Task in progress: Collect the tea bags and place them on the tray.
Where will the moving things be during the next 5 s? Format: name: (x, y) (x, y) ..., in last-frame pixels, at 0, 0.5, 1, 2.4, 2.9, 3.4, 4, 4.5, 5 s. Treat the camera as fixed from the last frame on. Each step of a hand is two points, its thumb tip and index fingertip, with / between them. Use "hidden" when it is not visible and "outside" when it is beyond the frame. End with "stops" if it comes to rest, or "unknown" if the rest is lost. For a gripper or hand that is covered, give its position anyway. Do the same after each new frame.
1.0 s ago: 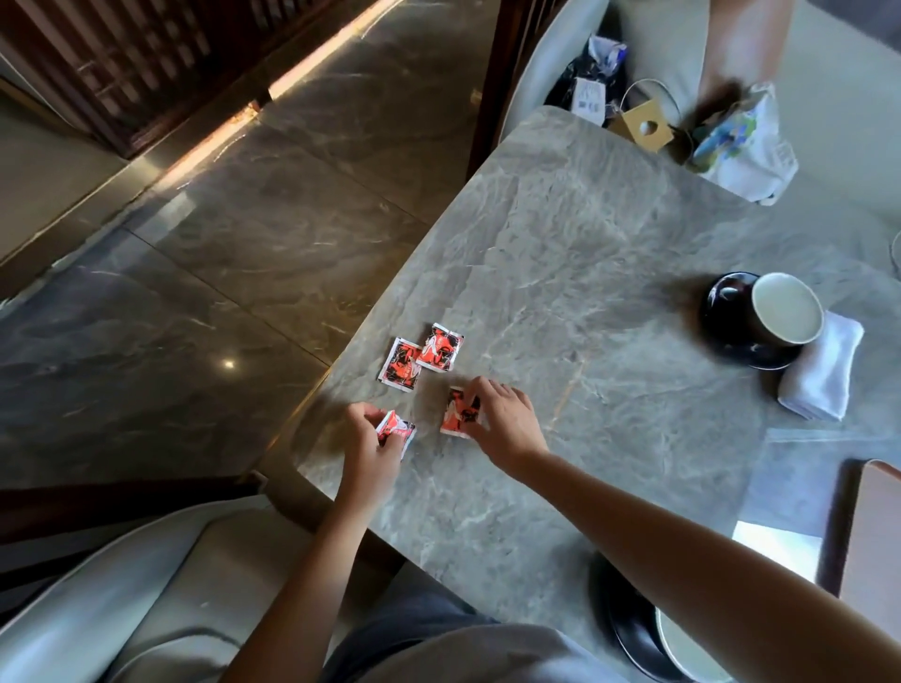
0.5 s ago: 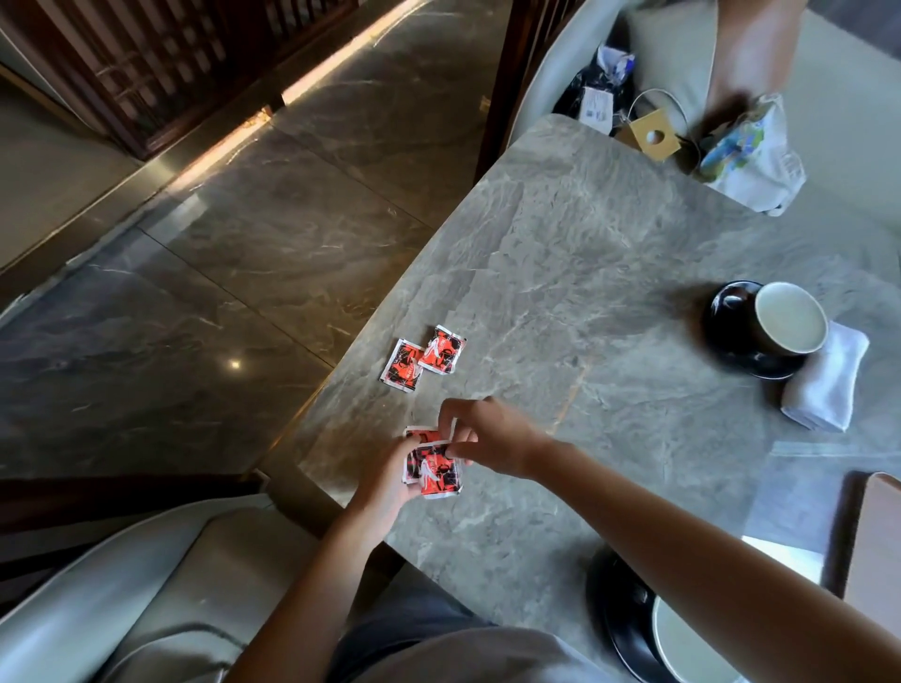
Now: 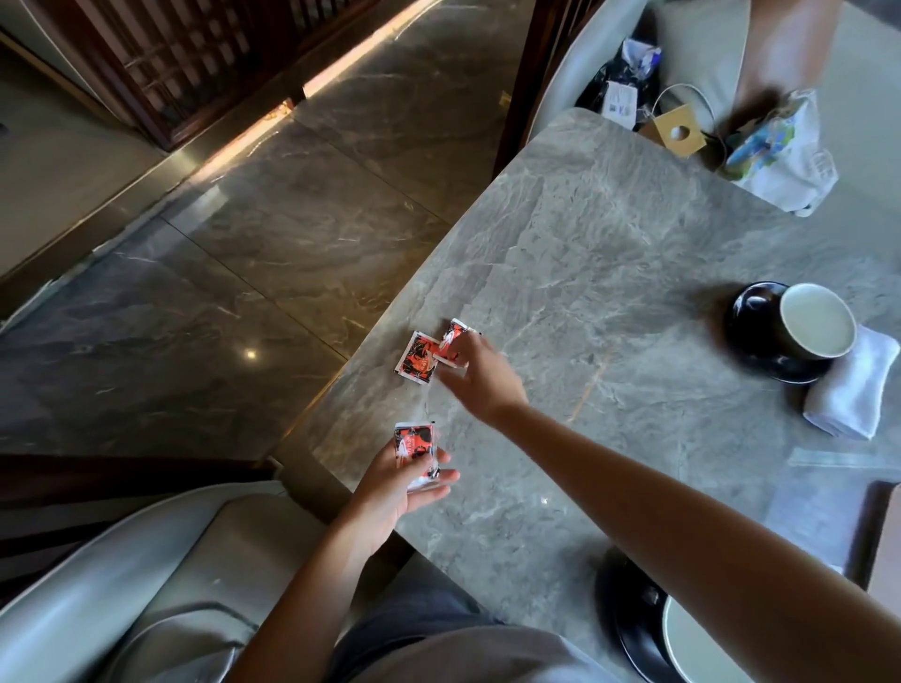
red and black tea bag: (456, 342) (456, 370) (465, 467) (421, 460) hidden hidden hidden hidden hidden
red and black tea bag: (418, 358) (418, 358) (418, 358) (468, 420) (506, 473) (579, 520) (772, 567) outside outside
left hand: (435, 455)/(437, 439) (414, 436)/(423, 427) (427, 437)/(448, 449) (401, 424)/(446, 441) (517, 470)/(525, 469) (598, 502)/(613, 499) (769, 560)/(796, 568) outside outside
right hand: (437, 368)/(450, 354) (457, 369)/(466, 342) (466, 461)/(466, 448) (486, 417)/(486, 411) (508, 479)/(518, 413) (561, 527)/(573, 446) (805, 582)/(795, 571) outside outside

